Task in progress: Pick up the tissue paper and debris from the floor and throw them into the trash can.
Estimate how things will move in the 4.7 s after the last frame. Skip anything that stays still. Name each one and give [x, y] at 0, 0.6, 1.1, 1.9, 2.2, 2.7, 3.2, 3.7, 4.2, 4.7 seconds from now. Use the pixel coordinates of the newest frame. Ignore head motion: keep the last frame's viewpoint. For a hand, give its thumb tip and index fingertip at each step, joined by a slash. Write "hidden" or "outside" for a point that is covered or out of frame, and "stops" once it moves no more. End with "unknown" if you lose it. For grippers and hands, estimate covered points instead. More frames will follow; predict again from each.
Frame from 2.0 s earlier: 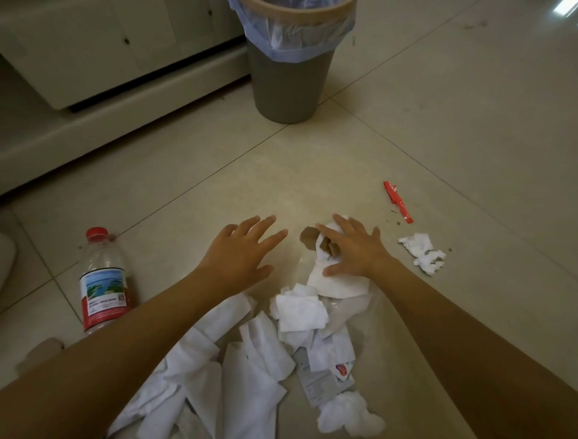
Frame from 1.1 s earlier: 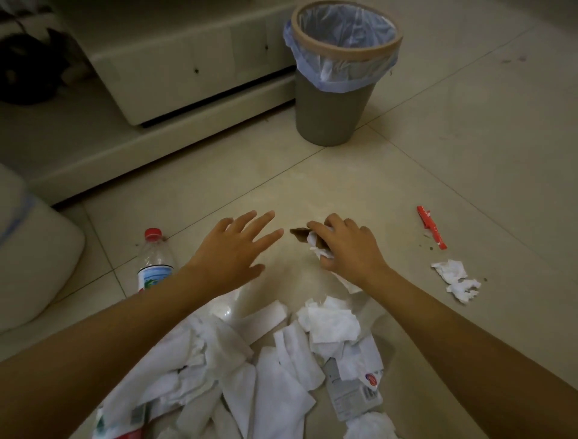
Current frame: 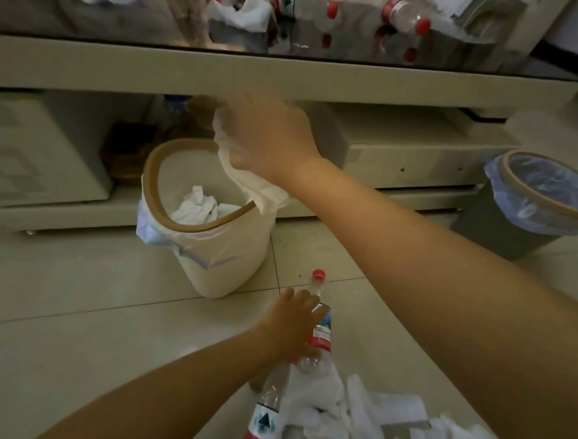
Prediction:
white tissue with brown cardboard scrap: [239, 163] [199, 179] [212, 206] stops
crumpled white tissue wad: [314, 389] [314, 389] [314, 389] [314, 389] [314, 389] [326, 394] [325, 352] [328, 356] [316, 324] [326, 277]
bunch of white tissue strips: [359, 407] [359, 407] [359, 407] [359, 407] [359, 407] [359, 407] [345, 427] [319, 426] [339, 380] [350, 337]
plastic bottle with landscape label: [319, 324] [319, 324] [319, 324] [319, 324] [319, 324] [317, 313] stops
left hand: [325, 348]/[326, 301] [294, 367]/[318, 322] [285, 345]/[309, 302] [310, 381]/[322, 322] [325, 407]/[331, 347] [322, 408]/[333, 377] [318, 353]/[319, 331] [320, 354]/[327, 330] [304, 319]/[312, 304] [311, 276]/[316, 260]
right hand: [230, 146]/[225, 96] [195, 165]/[184, 124] [203, 200]/[201, 166] [311, 305]/[305, 274] [344, 372]/[331, 331] [362, 438]/[348, 372] outside/[347, 377] outside/[327, 417] [358, 394]/[357, 388] [360, 332]/[355, 323]

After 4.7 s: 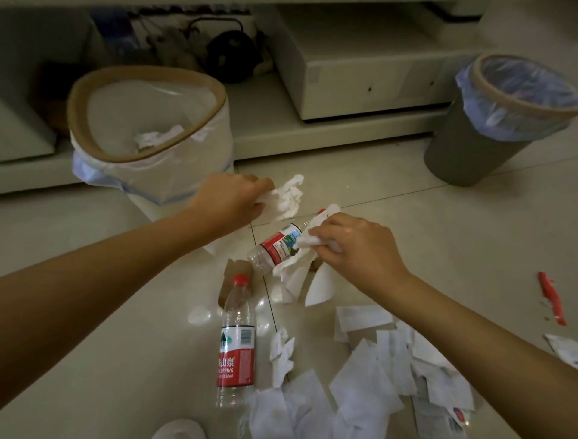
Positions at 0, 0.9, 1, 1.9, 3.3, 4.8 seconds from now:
crumpled white tissue wad: [282, 199] [204, 90] [193, 101] [153, 100] hidden hidden
bunch of white tissue strips: [310, 253] [217, 89] [200, 86] [159, 113] hidden hidden
small brown scrap with tissue piece: hidden [313, 267] [313, 267] [313, 267] [313, 267] [340, 285]
left hand: [264, 198]/[269, 183] [161, 89]/[168, 56] [155, 107]/[159, 73] [145, 115]/[130, 75] [314, 273]/[321, 246] [326, 297]/[336, 290]
right hand: [314, 243]/[311, 237] [206, 74]/[208, 61] [187, 63]/[189, 53] [148, 107]/[149, 73] [373, 294]/[372, 267] [370, 326]/[359, 304]

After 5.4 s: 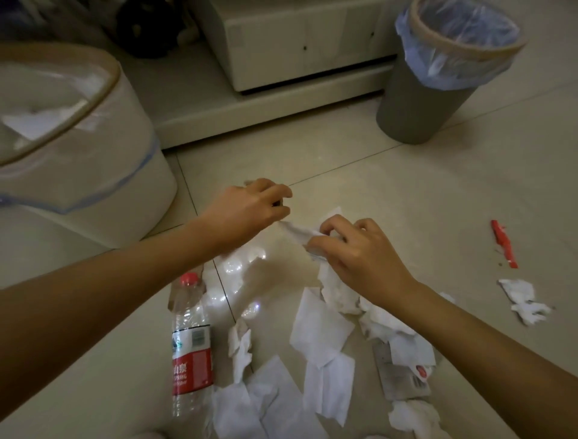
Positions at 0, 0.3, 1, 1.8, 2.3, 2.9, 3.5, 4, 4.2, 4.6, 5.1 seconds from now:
small brown scrap with tissue piece: [275, 201] [232, 151] [20, 49] hidden hidden hidden hidden hidden hidden hidden hidden
folded white paper strip: [312, 234] [284, 190] [66, 25] [54, 70] [71, 73] stops
crumpled white tissue with flat sheet: [327, 312] [327, 312] [327, 312] [327, 312] [327, 312] [327, 312] [327, 312] [355, 296] [346, 282] [328, 251] [279, 201]
crumpled white tissue bunch: [387, 321] [387, 321] [387, 321] [387, 321] [387, 321] [387, 321] [387, 321] [372, 309] [367, 308] [356, 283] [324, 216]
clear plastic bag with tissue: [430, 294] [430, 294] [430, 294] [430, 294] [430, 294] [430, 294] [430, 294] [430, 294] [430, 294] [388, 284] [350, 276]
left hand: [255, 222]/[278, 208] [213, 186]/[235, 161] [13, 83]/[15, 49] [24, 98]/[12, 67] [145, 130]/[145, 103] [327, 263]/[333, 229] [318, 335]/[355, 287] [313, 300]/[323, 291] [309, 286]/[319, 275] [310, 248]/[313, 234] [272, 197]/[281, 182]
right hand: [331, 249]/[315, 244] [300, 204]/[289, 192] [52, 25]/[45, 18] [21, 92]/[18, 74] [189, 155]/[186, 110] [355, 281]/[359, 246] [367, 337]/[377, 292] [375, 349]/[371, 315] [373, 337]/[370, 316] [358, 289]/[357, 279] [325, 226]/[324, 207]

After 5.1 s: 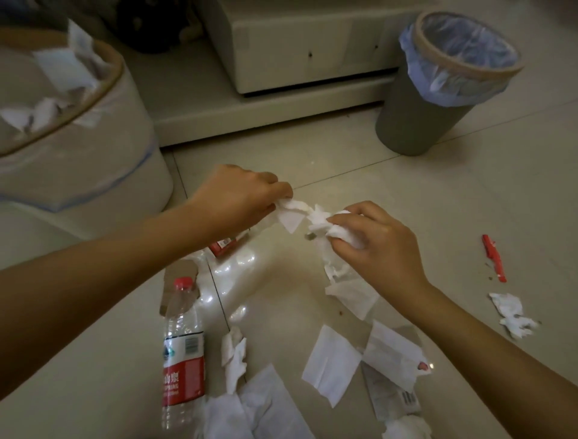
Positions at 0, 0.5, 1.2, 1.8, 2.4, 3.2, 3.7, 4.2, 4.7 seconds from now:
crumpled white tissue with flat sheet: [292, 213] [140, 59] hidden hidden [13, 115] hidden hidden hidden hidden
crumpled white tissue bunch: [332, 228] [178, 72] outside [24, 100] stops
clear plastic bag with tissue: [348, 285] [358, 289] [358, 289] [358, 289] [358, 289] [358, 289] [357, 278] [352, 284] [350, 265]
flat white tissue sheets: [331, 364] [331, 364] [331, 364] [331, 364] [331, 364] [331, 364] [331, 364] [334, 361] [340, 354]
left hand: [276, 204]/[286, 190] [103, 52]/[108, 24] outside [29, 105]/outside [225, 216]/[228, 161] [343, 305]/[360, 264] [323, 283]/[338, 278] [315, 284]/[335, 277] [318, 262]/[343, 259]
right hand: [329, 236]/[329, 218] [196, 92]/[193, 73] outside [29, 81]/[31, 48] [250, 214]/[251, 178] [367, 326]/[372, 303] [373, 321]/[379, 299] [336, 362]/[352, 313] [346, 406]/[337, 348]

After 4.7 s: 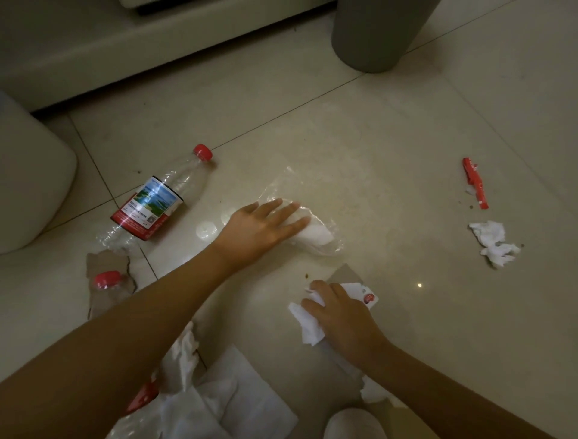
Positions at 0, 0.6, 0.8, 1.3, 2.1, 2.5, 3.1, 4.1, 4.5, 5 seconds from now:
clear plastic bag with tissue: [305, 224] [99, 67] hidden hidden hidden hidden hidden hidden hidden hidden
flat white tissue sheets: [312, 319] [225, 179] [123, 121] outside outside outside hidden hidden hidden hidden
printed card packaging: [359, 294] [359, 294] [359, 294] [359, 294] [359, 294] [359, 294] [359, 294] [359, 294] [359, 294] [372, 315]
left hand: [270, 226]/[299, 216] [116, 129]/[157, 87] outside outside outside outside outside [302, 275]/[304, 212] [349, 324]/[352, 251] [356, 324]/[366, 266]
right hand: [320, 372]/[306, 315] [238, 176]/[228, 155] [159, 115]/[124, 82] outside outside outside outside [328, 292]/[335, 253] [356, 334]/[367, 274] [362, 357]/[372, 281]

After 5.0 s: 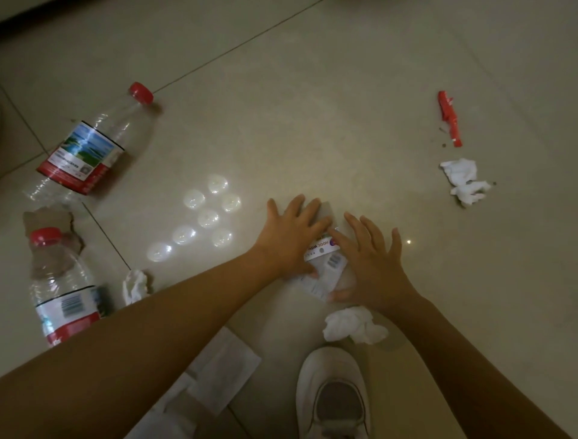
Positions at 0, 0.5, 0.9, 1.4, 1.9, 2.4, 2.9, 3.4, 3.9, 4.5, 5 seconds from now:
printed card packaging: [322, 253] [319, 241] [320, 250] [326, 234] [366, 182] [396, 165] [408, 167] [405, 167] [397, 173] [370, 193] [295, 114]
small crumpled white tissue: [354, 326] [354, 326] [348, 323] [353, 254] [404, 199] [443, 172] [440, 171] [429, 123] [409, 134] [396, 153] [338, 106]
torn white tissue scrap: [465, 182] [465, 182] [465, 182] [465, 182] [465, 182] [477, 172] [454, 170] [437, 126] [421, 127] [403, 145] [344, 100]
red wrapper strip: [450, 118] [450, 118] [450, 118] [450, 118] [450, 118] [450, 118] [450, 118] [450, 118] [423, 107] [396, 126] [328, 76]
left hand: [319, 269]/[329, 211] [311, 255]/[322, 210] [309, 271]/[321, 219] [312, 251]/[322, 203] [355, 198]/[359, 153] [386, 179]/[391, 135] [399, 184]/[403, 138] [400, 185]/[406, 145] [390, 181]/[397, 141] [365, 199]/[349, 158] [268, 112]/[270, 101]
right hand: [325, 300]/[335, 226] [343, 317]/[339, 237] [352, 343]/[344, 266] [365, 283]/[356, 258] [413, 201]/[419, 173] [452, 176]/[453, 161] [449, 176]/[452, 158] [431, 129]/[459, 89] [415, 125]/[422, 107] [402, 154]/[391, 132] [355, 132]/[329, 94]

